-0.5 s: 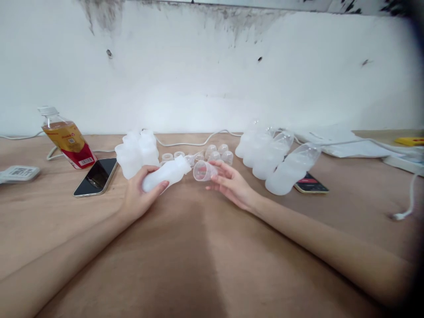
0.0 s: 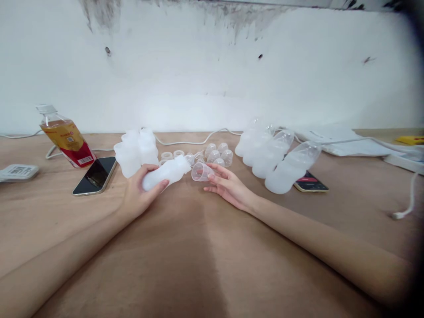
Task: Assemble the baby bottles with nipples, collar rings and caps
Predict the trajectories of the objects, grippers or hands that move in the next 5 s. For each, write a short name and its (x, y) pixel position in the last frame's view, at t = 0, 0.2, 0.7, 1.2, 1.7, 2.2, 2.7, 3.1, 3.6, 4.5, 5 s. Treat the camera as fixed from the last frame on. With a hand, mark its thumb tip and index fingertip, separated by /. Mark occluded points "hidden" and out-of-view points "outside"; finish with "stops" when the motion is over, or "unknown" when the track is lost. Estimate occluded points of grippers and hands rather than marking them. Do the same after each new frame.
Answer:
frosted baby bottle with nipple and collar: (166, 173) (169, 175) (174, 183) (175, 184) (177, 187) (193, 167) (239, 144) stops
clear dome cap: (202, 172) (205, 168) (206, 174) (206, 175) (206, 180) (230, 142) (250, 124) stops
translucent collar ring: hidden hidden hidden hidden (165, 174) (165, 174) (165, 174) (165, 174) (165, 174) (165, 174) (174, 189)
left hand: (166, 179)/(161, 172) (169, 182)/(164, 174) (173, 191)/(168, 178) (175, 194)/(170, 180) (177, 197)/(172, 183) (180, 196)/(174, 168) (180, 196)/(181, 177) (181, 196)/(182, 179) (178, 232)/(190, 193) (179, 222)/(187, 194) (175, 194)/(179, 181)
right hand: (209, 176)/(206, 165) (211, 174)/(208, 162) (205, 183)/(202, 166) (206, 186)/(199, 166) (206, 193)/(197, 172) (227, 156)/(217, 135) (240, 131)/(245, 117) (237, 132)/(244, 123) (200, 209)/(189, 181) (202, 215)/(191, 197) (202, 174)/(204, 163)

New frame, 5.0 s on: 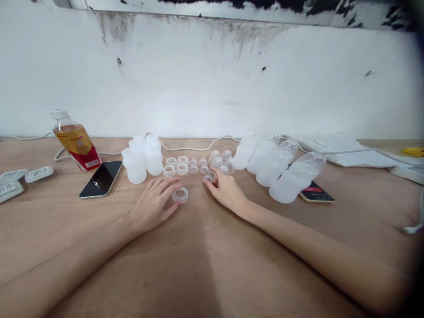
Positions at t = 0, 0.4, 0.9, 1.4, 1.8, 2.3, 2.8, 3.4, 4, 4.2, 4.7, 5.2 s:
translucent collar ring: (180, 195) (174, 183) (174, 185) (184, 185) (185, 192) (186, 193) (190, 195) (190, 198) stops
clear silicone nipple: (209, 178) (202, 178) (200, 180) (201, 180) (187, 191) (186, 192) (190, 198) (190, 200) (189, 201) (189, 202) (191, 194) (189, 195)
left hand: (179, 200)/(184, 187) (176, 191)/(175, 174) (179, 193)/(175, 179) (186, 196)/(182, 179) (190, 201)/(185, 186) (190, 201)/(186, 185) (187, 194)/(186, 193) (184, 197)/(184, 197) (185, 197)/(187, 196) (183, 201)/(185, 202) (182, 201)/(183, 200) (182, 202)/(181, 200)
right hand: (207, 180)/(208, 169) (204, 180)/(203, 175) (203, 183)/(200, 178) (200, 184)/(199, 173) (202, 191)/(186, 179) (192, 192)/(187, 180) (195, 195)/(194, 193) (193, 197)/(190, 196) (193, 199)/(190, 196) (194, 201)/(188, 198) (198, 200)/(189, 196) (196, 205)/(189, 196)

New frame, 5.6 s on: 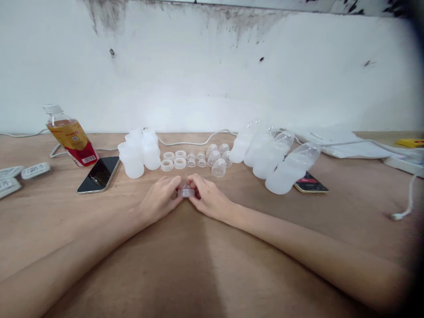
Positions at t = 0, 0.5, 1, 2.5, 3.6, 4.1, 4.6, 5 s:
translucent collar ring: (187, 192) (185, 183) (184, 184) (181, 183) (182, 181) stops
left hand: (180, 193)/(179, 193) (185, 183)/(183, 181) (182, 180)/(181, 181) (179, 181)/(177, 182) (180, 183)/(179, 177) stops
right hand: (193, 195)/(187, 189) (188, 181)/(181, 180) (186, 179)/(181, 181) (185, 183)/(179, 180) (185, 186)/(179, 177) (185, 185)/(180, 177) (187, 185)/(180, 178) (186, 187)/(176, 174)

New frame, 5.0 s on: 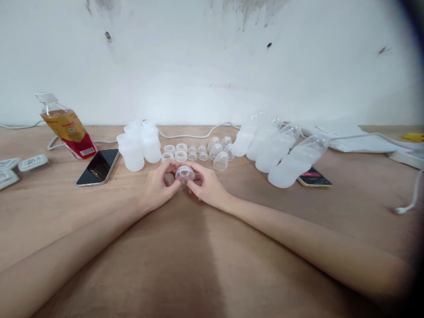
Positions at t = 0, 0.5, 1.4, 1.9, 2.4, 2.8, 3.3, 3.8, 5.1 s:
translucent collar ring: (185, 173) (184, 174) (186, 175) (200, 172) (201, 170) (199, 167) (196, 174) (196, 174) (199, 177)
clear silicone nipple: (185, 177) (184, 178) (185, 178) (202, 164) (204, 164) (207, 165) (205, 173) (206, 172) hidden
frosted baby bottle body: (131, 153) (131, 153) (131, 153) (127, 151) (159, 164) (173, 177) (173, 181) (173, 181) (178, 182)
left hand: (180, 179)/(180, 171) (181, 177)/(178, 174) (177, 175)/(173, 161) (140, 154)/(117, 140) (167, 175)/(157, 153) (174, 187)/(174, 169) (175, 190)/(177, 170) (176, 190)/(178, 169) (176, 193)/(185, 171)
right hand: (187, 180)/(177, 167) (187, 180)/(176, 168) (188, 173)/(178, 167) (207, 165)/(203, 152) (207, 164)/(204, 161) (202, 175)/(207, 161) (196, 186)/(193, 167) (200, 189)/(192, 164) (194, 176)/(203, 187)

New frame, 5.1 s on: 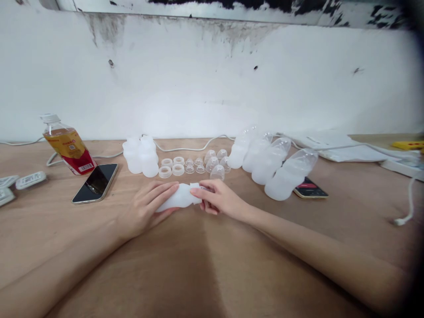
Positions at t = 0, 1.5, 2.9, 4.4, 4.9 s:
translucent collar ring: (195, 193) (183, 175) (188, 185) (249, 145) (249, 147)
clear silicone nipple: hidden (190, 170) (197, 181) hidden hidden
frosted baby bottle body: (175, 198) (164, 186) (169, 195) (244, 164) (243, 165)
clear dome cap: (217, 174) (204, 174) (198, 181) (255, 137) (257, 139)
left hand: (173, 209)/(181, 187) (168, 194)/(164, 178) (172, 204)/(171, 185) (175, 205)/(178, 190) (175, 215)/(184, 191)
right hand: (190, 192)/(199, 203) (211, 169)/(207, 172) (198, 190)/(193, 172) (246, 146)/(252, 142) (211, 173)/(205, 158)

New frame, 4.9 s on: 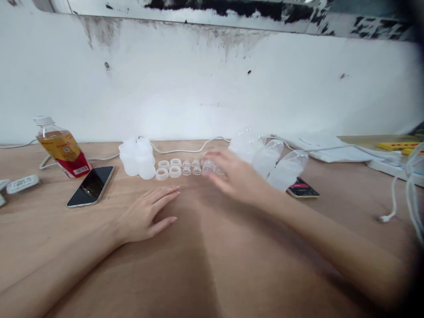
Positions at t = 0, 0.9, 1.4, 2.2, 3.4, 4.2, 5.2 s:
translucent collar ring: (175, 171) (175, 171) (176, 176) (172, 181) (178, 185) (180, 187) (184, 194)
clear silicone nipple: (197, 170) (197, 170) (195, 170) (192, 195) (190, 175) (181, 186) (183, 196)
left hand: (172, 217)/(181, 193) (171, 225)/(181, 199) (183, 193)/(184, 180) (177, 188)/(176, 174) (181, 194)/(179, 175) (185, 197)/(183, 179) (181, 191)/(181, 191)
right hand: (207, 174)/(201, 160) (187, 223)/(175, 201) (196, 168)/(197, 166) (189, 199)/(190, 195) (196, 181)/(188, 169) (190, 197)/(177, 196) (187, 191)/(187, 193)

